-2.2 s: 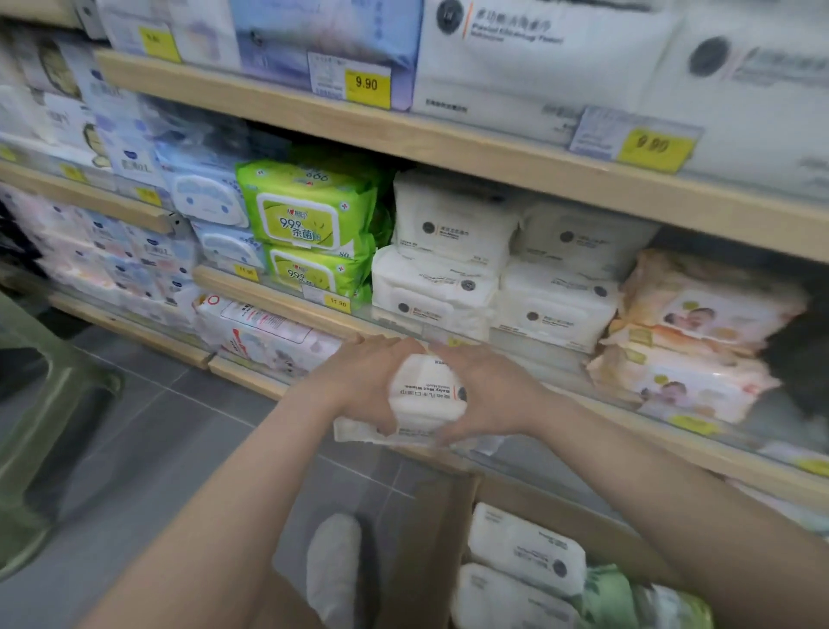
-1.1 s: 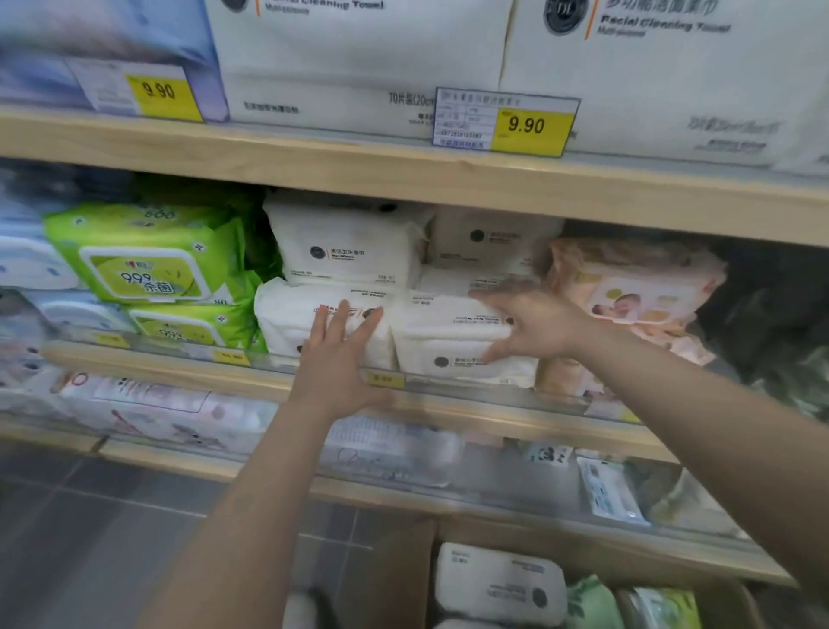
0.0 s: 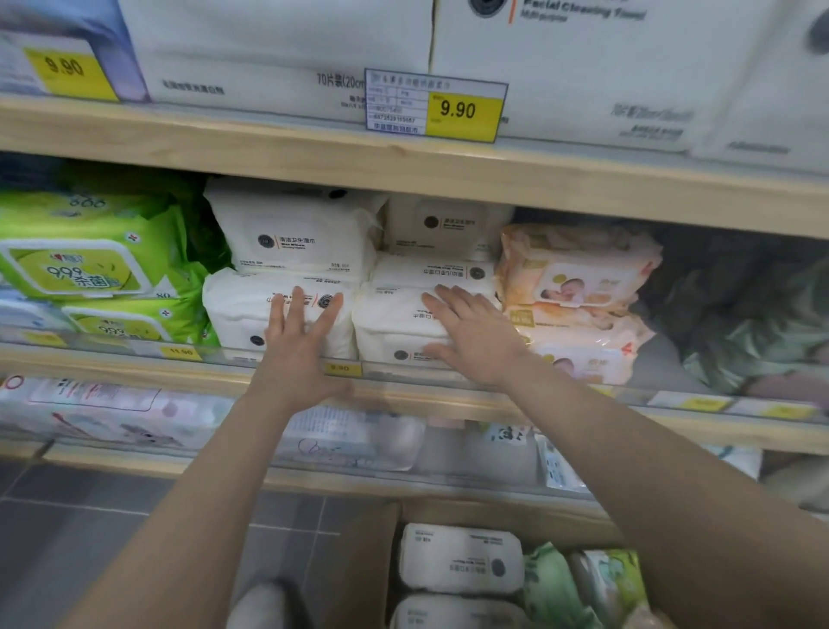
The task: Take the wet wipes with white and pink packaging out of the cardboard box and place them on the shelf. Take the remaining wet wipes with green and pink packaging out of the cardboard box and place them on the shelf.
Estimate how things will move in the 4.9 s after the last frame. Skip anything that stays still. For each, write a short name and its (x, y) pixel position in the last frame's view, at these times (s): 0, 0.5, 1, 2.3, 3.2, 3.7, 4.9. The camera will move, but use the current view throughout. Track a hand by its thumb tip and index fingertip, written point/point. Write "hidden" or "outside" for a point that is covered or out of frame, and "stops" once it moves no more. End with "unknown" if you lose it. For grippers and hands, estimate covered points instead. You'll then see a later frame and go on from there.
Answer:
green leaf-print wipes pack: hidden outside outside outside outside outside (692, 357)
peach-pink baby wipes pack: (644, 619) (644, 619) (644, 619) (644, 619) outside (573, 498) (545, 444)
left hand: (352, 381)/(332, 291) (512, 555)/(506, 487) outside outside/(689, 588) outside/(666, 596) (622, 524)/(620, 385) (584, 461)/(569, 330)
right hand: (425, 343)/(428, 292) (573, 518)/(564, 455) outside outside/(753, 566) outside (806, 499)/outside (689, 380)/(654, 309)

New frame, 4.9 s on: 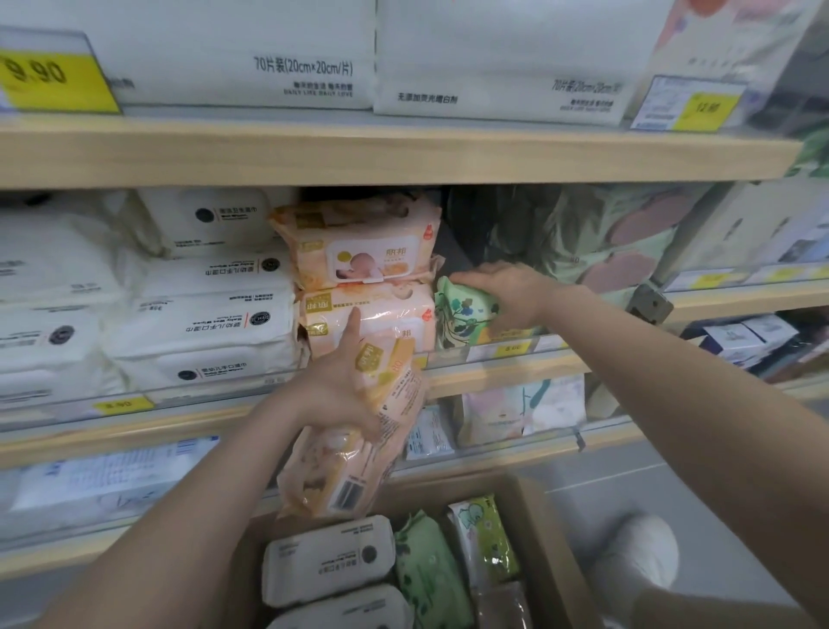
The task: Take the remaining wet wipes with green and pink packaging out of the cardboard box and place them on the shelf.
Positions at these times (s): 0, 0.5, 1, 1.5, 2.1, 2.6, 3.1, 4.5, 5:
green leaf-print wipes pack: (466, 311) (486, 303) (493, 306) stops
peach-pink baby wipes pack: (356, 428) (362, 435) (428, 434) (495, 470) (455, 363) (380, 267) (379, 271) (371, 286) (371, 286)
white wet wipes pack: (343, 612) (343, 612) (343, 612) (343, 612) (343, 612) (343, 612) (343, 612) (343, 612) outside
left hand: (382, 438)/(360, 308) (386, 439)/(360, 312) (458, 410)/(388, 318) (441, 483)/(466, 378) (441, 389)/(370, 308) (374, 300)/(310, 248) (366, 303)/(308, 241) outside/(248, 571) outside/(252, 572)
right hand: (488, 330)/(451, 269) (450, 331)/(451, 261) (415, 491)/(455, 365) (523, 470)/(471, 412) (492, 378)/(496, 347) (416, 287)/(429, 253) (420, 293)/(433, 255) outside outside/(298, 610)

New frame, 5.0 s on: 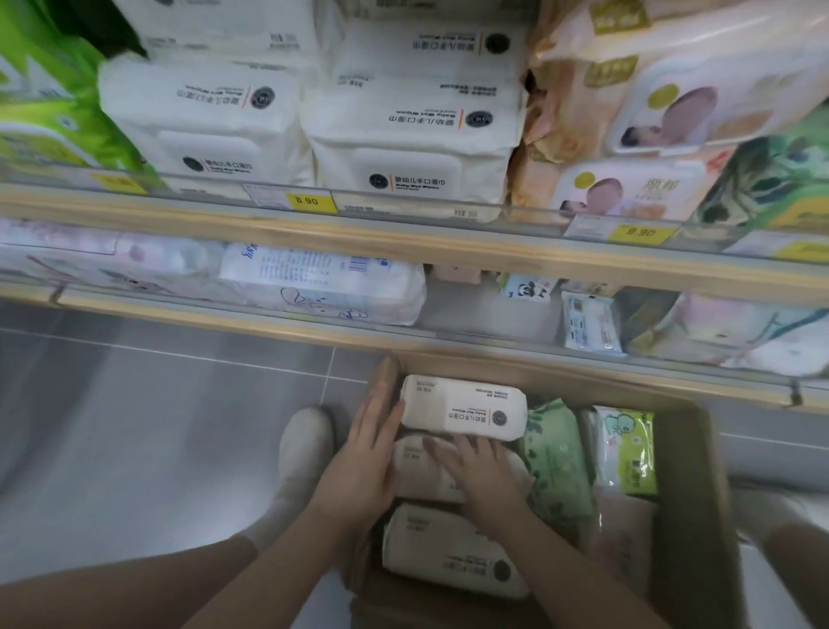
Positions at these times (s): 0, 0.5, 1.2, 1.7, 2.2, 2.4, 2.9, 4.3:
white wet wipes pack: (453, 471) (510, 475) (635, 458) (635, 477) (695, 422) (548, 276) outside outside
white wet wipes pack: (464, 407) (462, 409) (459, 412) (465, 436) (436, 387) (303, 300) (176, 230) (244, 231)
left hand: (399, 456)/(403, 396) (419, 391)/(413, 352) (448, 451)/(464, 393) (470, 472)/(478, 408) (447, 466)/(463, 317) (292, 367)/(306, 217) (171, 281)/(141, 156) (231, 276)/(215, 157)
right hand: (464, 507)/(428, 437) (506, 481)/(513, 393) (603, 483)/(646, 415) (601, 492)/(640, 419) (641, 437)/(683, 299) (537, 323)/(573, 143) (370, 60)/outside (422, 101)/outside

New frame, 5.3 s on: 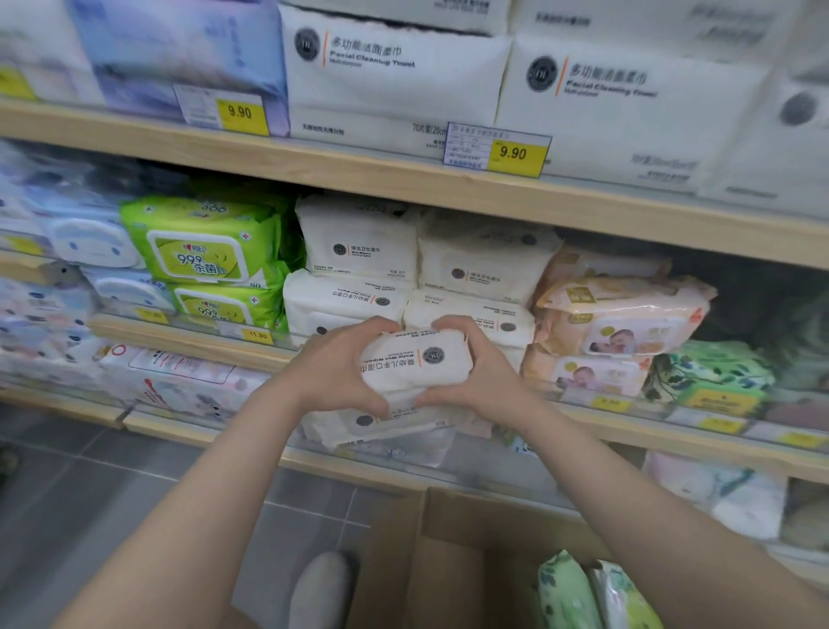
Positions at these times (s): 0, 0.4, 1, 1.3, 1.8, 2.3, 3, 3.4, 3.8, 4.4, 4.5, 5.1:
white wet wipes pack: (395, 383) (399, 329) (338, 266) (327, 266) stops
white wet wipes pack: outside outside outside outside outside outside (652, 622) (752, 612) (766, 622) (709, 547) (670, 502) (446, 296)
green leaf-print wipes pack: (567, 593) (567, 593) (567, 593) (567, 593) (567, 593) (567, 593) (567, 593) (586, 616) (574, 617) (508, 518) (470, 482) (342, 386)
left hand: (393, 418)/(404, 333) (359, 324)/(348, 325) (298, 270)/(283, 256) (308, 315)/(286, 306) (440, 597)/(421, 522) (445, 609)/(431, 533) (525, 541)/(503, 488) outside/(576, 555) outside/(576, 559) (521, 533)/(532, 440) (487, 493)/(496, 399) (361, 400)/(347, 310)
right hand: (417, 403)/(432, 324) (430, 340)/(469, 285) (367, 274)/(395, 249) (415, 314)/(439, 269) outside/(495, 625) outside/(480, 621) outside/(672, 585) (753, 625)/(774, 614) outside/(771, 619) (711, 580)/(730, 503) (678, 543)/(689, 450) (463, 334)/(442, 260)

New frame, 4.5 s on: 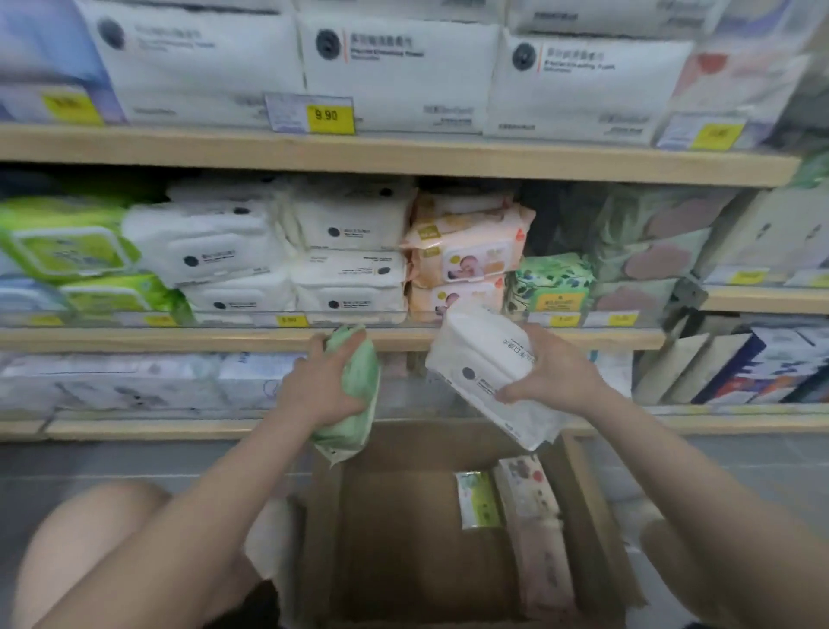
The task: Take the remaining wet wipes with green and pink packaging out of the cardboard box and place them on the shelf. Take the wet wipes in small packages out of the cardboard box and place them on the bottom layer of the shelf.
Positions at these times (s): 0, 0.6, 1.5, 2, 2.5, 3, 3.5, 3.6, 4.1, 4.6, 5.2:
white wet wipes pack: (492, 372) (305, 248) (327, 237) stops
green leaf-print wipes pack: (347, 393) (232, 339) (279, 349) (409, 345) (479, 345) (504, 355) (554, 269) (539, 257) (541, 250) (560, 253) (560, 253)
small beige cartoon wipes packet: (527, 486) (527, 486) (527, 486) (527, 486) (527, 486) (527, 486) (527, 486) (527, 486) (527, 486) (527, 486) (519, 471)
left hand: (366, 400)/(364, 327) (245, 348)/(217, 273) (290, 352)/(266, 284) (379, 300)/(370, 288) (462, 321)/(454, 288) (515, 319)/(483, 306) (503, 231)/(500, 201) (498, 250)/(489, 210) (485, 257)/(482, 215) (477, 389)/(482, 364) (427, 457)/(439, 412)
right hand: (495, 397)/(509, 334) (329, 278)/(299, 217) (350, 301)/(329, 248) (398, 383)/(416, 320) (525, 353)/(509, 308) (521, 355)/(514, 302) (569, 296)/(559, 221) (563, 276)/(537, 213) (568, 251)/(530, 205) (554, 377)/(556, 339) (517, 494)/(522, 465)

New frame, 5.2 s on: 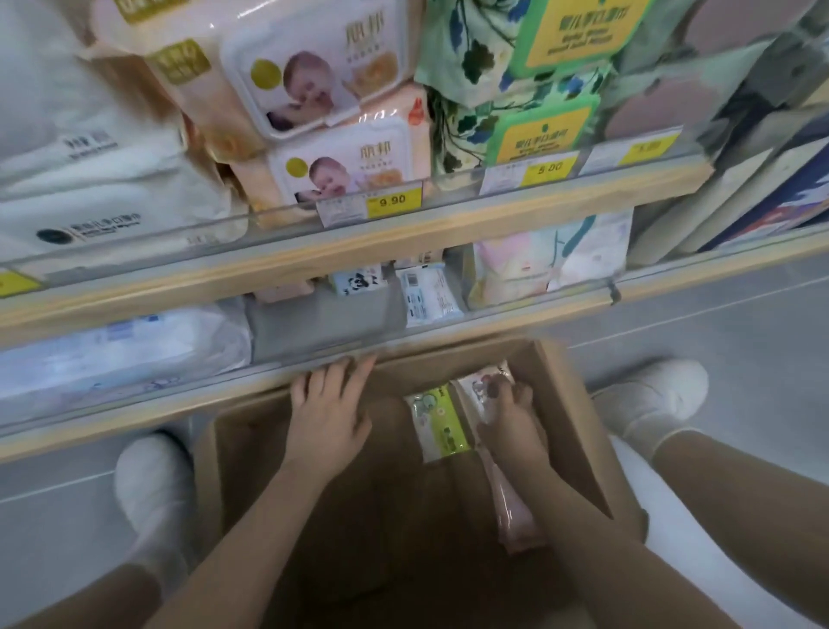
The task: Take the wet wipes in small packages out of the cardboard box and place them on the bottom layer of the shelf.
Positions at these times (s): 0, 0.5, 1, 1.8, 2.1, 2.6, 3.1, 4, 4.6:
small beige cartoon wipes packet: (487, 392) (444, 406) (376, 442) (320, 406) (275, 399) (279, 388) (355, 333) (349, 292) (349, 292)
small blue wipes packet: hidden (509, 408) (485, 399) (432, 378) (368, 312) (350, 284) (329, 283) hidden hidden
small blue wipes packet: (429, 293) (429, 293) (429, 293) (429, 293) (429, 293) (429, 293) (429, 293) (429, 293) (424, 268)
left hand: (360, 417)/(364, 354) (418, 430)/(398, 401) (359, 445)/(359, 431) (296, 406)/(300, 391) (251, 395)/(253, 384) (253, 384)/(259, 372) (328, 338)/(329, 322) (397, 348)/(398, 322) (414, 301)/(399, 253)
right hand: (487, 425)/(490, 385) (440, 447)/(457, 381) (478, 424)/(503, 385) (416, 414)/(444, 384) (345, 341)/(377, 320) (341, 308)/(355, 283) (379, 336)/(375, 333) (457, 319)/(448, 302) (457, 292)/(453, 275)

